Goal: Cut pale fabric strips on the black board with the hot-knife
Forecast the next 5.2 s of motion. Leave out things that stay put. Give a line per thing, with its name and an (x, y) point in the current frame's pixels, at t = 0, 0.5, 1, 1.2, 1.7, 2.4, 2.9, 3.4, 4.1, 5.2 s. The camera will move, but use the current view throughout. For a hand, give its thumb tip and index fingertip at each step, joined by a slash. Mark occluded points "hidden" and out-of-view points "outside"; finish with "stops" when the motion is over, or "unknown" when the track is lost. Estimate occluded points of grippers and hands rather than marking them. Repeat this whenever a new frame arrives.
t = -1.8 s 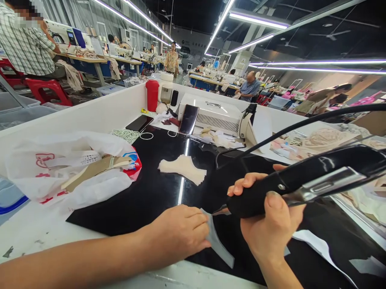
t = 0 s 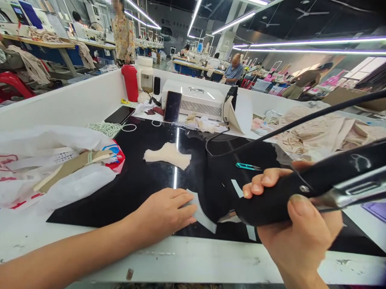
black corded hot-knife: (320, 186) (339, 198) (349, 190) (347, 189) (339, 186) (330, 190) (334, 189) (324, 190) (318, 197) (208, 139)
translucent pale grey fabric piece: (197, 209) (198, 209) (187, 202) (186, 201) (185, 197) (184, 195) (182, 195) (182, 195) (183, 196) (182, 199)
left hand: (195, 218)/(194, 210) (195, 216)/(196, 208) (212, 228)/(210, 224) (212, 227)/(209, 225) (210, 227)/(210, 223) (206, 228)/(202, 228) (200, 229)/(203, 224) (200, 227)/(203, 224) (194, 224)/(199, 217) (162, 200)/(165, 190)
right hand: (287, 190)/(296, 165) (294, 202)/(302, 173) (295, 200)/(300, 175) (291, 199)/(298, 177) (283, 196)/(294, 174) (271, 199)/(284, 176) (278, 200)/(287, 178) (265, 196)/(279, 176) (269, 205)/(276, 183) (178, 148)/(196, 137)

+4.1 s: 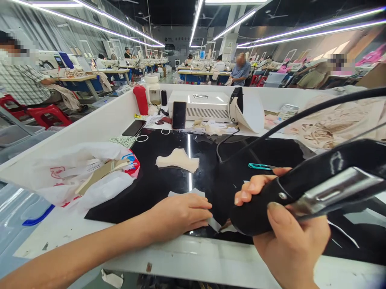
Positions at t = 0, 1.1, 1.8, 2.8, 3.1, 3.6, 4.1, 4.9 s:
black corded hot-knife: (314, 187) (206, 142) (203, 147) (264, 157) (272, 148) (268, 144) (243, 140) (247, 144)
translucent pale grey fabric piece: (194, 197) (194, 200) (190, 201) (199, 196) (200, 194) stops
left hand: (207, 224)/(212, 218) (175, 202)/(177, 192) (162, 187)/(174, 187) (169, 199)/(183, 204) (177, 191)/(189, 193) (194, 211)/(204, 187) (193, 215)/(204, 189) (193, 217)/(204, 189)
right hand: (267, 197)/(277, 177) (182, 151)/(198, 141) (180, 158)/(194, 144) (236, 161)/(251, 149) (245, 155)/(256, 145) (238, 149)/(250, 139) (220, 146)/(232, 137) (219, 152)/(229, 141)

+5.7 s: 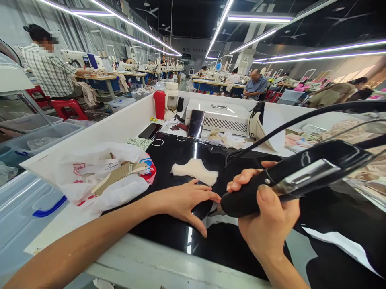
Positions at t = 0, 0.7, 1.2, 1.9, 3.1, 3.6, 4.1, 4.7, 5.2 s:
black corded hot-knife: (296, 177) (284, 179) (318, 167) (324, 175) (307, 174) (305, 177) (311, 185) (328, 198) (330, 194)
translucent pale grey fabric piece: (218, 217) (213, 216) (219, 206) (212, 202) (214, 209) (214, 211) (215, 212) (215, 213) (218, 211)
left hand: (211, 239)/(225, 205) (209, 238)/(228, 202) (200, 203)/(198, 207) (193, 186)/(200, 189) (223, 240)/(223, 204) (223, 240)/(223, 205) (223, 240)/(222, 205) (223, 240)/(224, 206) (224, 234)/(224, 206)
right hand: (255, 182)/(264, 168) (245, 186)/(253, 170) (268, 168)/(287, 161) (276, 171)/(308, 161) (266, 168)/(294, 162) (265, 172)/(294, 165) (267, 180)/(296, 171) (272, 190)/(301, 178) unknown

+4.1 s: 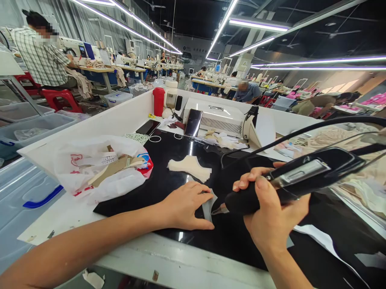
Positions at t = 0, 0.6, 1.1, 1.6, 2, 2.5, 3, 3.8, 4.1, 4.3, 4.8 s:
black corded hot-knife: (291, 179) (303, 190) (306, 186) (308, 183) (310, 180) (302, 182) (301, 181) (291, 189) (291, 190) (288, 189) (330, 191)
translucent pale grey fabric piece: (207, 206) (207, 207) (210, 205) (214, 203) (213, 207) (213, 208) (212, 207) (209, 208) (209, 208) (209, 209) (209, 220)
left hand: (213, 231)/(214, 200) (213, 231)/(216, 200) (214, 226)/(216, 201) (210, 215)/(209, 214) (207, 216)/(212, 217) (207, 216)/(213, 217) (203, 230)/(216, 222) (206, 234)/(213, 221) (205, 236)/(214, 221) (205, 238)/(211, 223) (210, 239)/(219, 223)
right hand: (255, 175)/(280, 168) (258, 183)/(284, 174) unknown

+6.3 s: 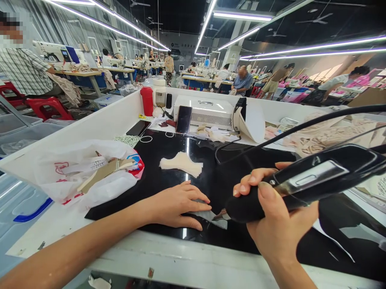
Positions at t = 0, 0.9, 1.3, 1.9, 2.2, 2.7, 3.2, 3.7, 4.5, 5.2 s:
black corded hot-knife: (304, 181) (337, 192) (346, 193) (354, 187) outside stops
translucent pale grey fabric piece: (204, 214) (211, 218) (212, 216) (207, 219) (201, 218) (199, 229) (208, 245) (208, 246) (207, 249) (210, 250)
left hand: (204, 231)/(214, 214) (210, 241)/(222, 226) (210, 243)/(221, 225) (208, 233)/(219, 220) (209, 228)/(212, 219) (214, 219)/(209, 219) (220, 228)/(210, 226) (220, 225)/(209, 223) (221, 228)/(213, 227) (215, 238)/(216, 233)
right hand: (253, 180)/(277, 168) (275, 186)/(304, 175) (280, 186)/(309, 175) (279, 183)/(305, 170) (302, 204)/(357, 187) (233, 229)/(222, 222) (223, 232)/(208, 223) (229, 235)/(212, 229) (225, 238)/(211, 231) (220, 233)/(213, 234)

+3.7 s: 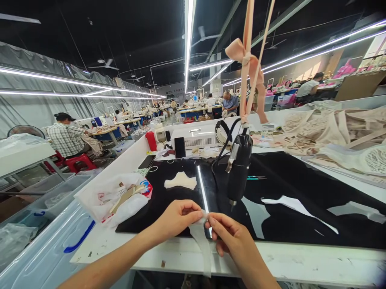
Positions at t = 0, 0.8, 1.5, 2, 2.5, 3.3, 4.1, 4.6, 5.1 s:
black corded hot-knife: (240, 167) (240, 167) (240, 167) (240, 167) (240, 167) (240, 167) (240, 167) (240, 167) (231, 157)
translucent pale grey fabric piece: (201, 233) (200, 235) (205, 238) (205, 239) (205, 241) (204, 240) (197, 227) (191, 224) (192, 228)
left hand: (206, 215)/(203, 219) (207, 217)/(206, 221) (208, 229)/(208, 225) (204, 225)/(208, 228) (204, 222)/(205, 228) (208, 222)/(205, 227) (199, 209)/(196, 212) (186, 203)/(192, 202) (188, 215)/(198, 219)
right hand: (209, 217)/(205, 223) (206, 219)/(205, 224) (208, 222)/(208, 229) (210, 226)/(209, 233) (207, 225)/(210, 233) (211, 219)/(211, 228) (218, 228)/(214, 227) (232, 234)/(229, 225) (253, 164)/(254, 157)

